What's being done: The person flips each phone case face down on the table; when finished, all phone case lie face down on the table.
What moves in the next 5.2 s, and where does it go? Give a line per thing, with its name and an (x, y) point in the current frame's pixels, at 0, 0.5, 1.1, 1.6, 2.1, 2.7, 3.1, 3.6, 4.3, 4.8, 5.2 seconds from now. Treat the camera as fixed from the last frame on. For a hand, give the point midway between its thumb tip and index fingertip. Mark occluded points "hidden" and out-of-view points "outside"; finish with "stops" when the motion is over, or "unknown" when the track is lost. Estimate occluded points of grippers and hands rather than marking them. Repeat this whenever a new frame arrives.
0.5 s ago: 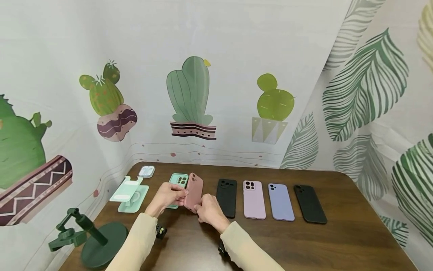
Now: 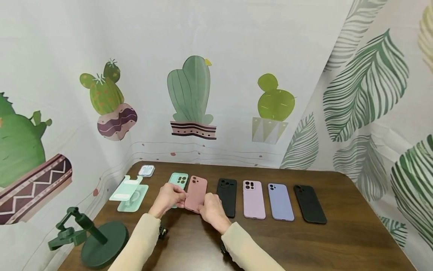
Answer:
left hand: (187, 197) (189, 202) (190, 202) (179, 192) (164, 193) (162, 196) (160, 196) (161, 198) (166, 198) stops
right hand: (201, 209) (206, 209) (207, 209) (198, 208) (179, 206) (177, 202) (178, 203) (177, 203) (174, 200) (171, 197) (169, 193)

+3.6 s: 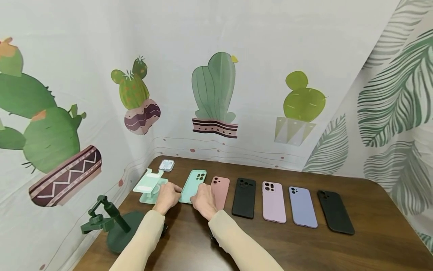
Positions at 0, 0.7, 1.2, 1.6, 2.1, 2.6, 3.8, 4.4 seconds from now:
left hand: (180, 193) (186, 194) (186, 194) (188, 193) (187, 192) (183, 184) (177, 191) (180, 194)
right hand: (195, 199) (193, 196) (190, 193) (188, 189) (185, 189) (188, 196) (190, 205) (192, 205)

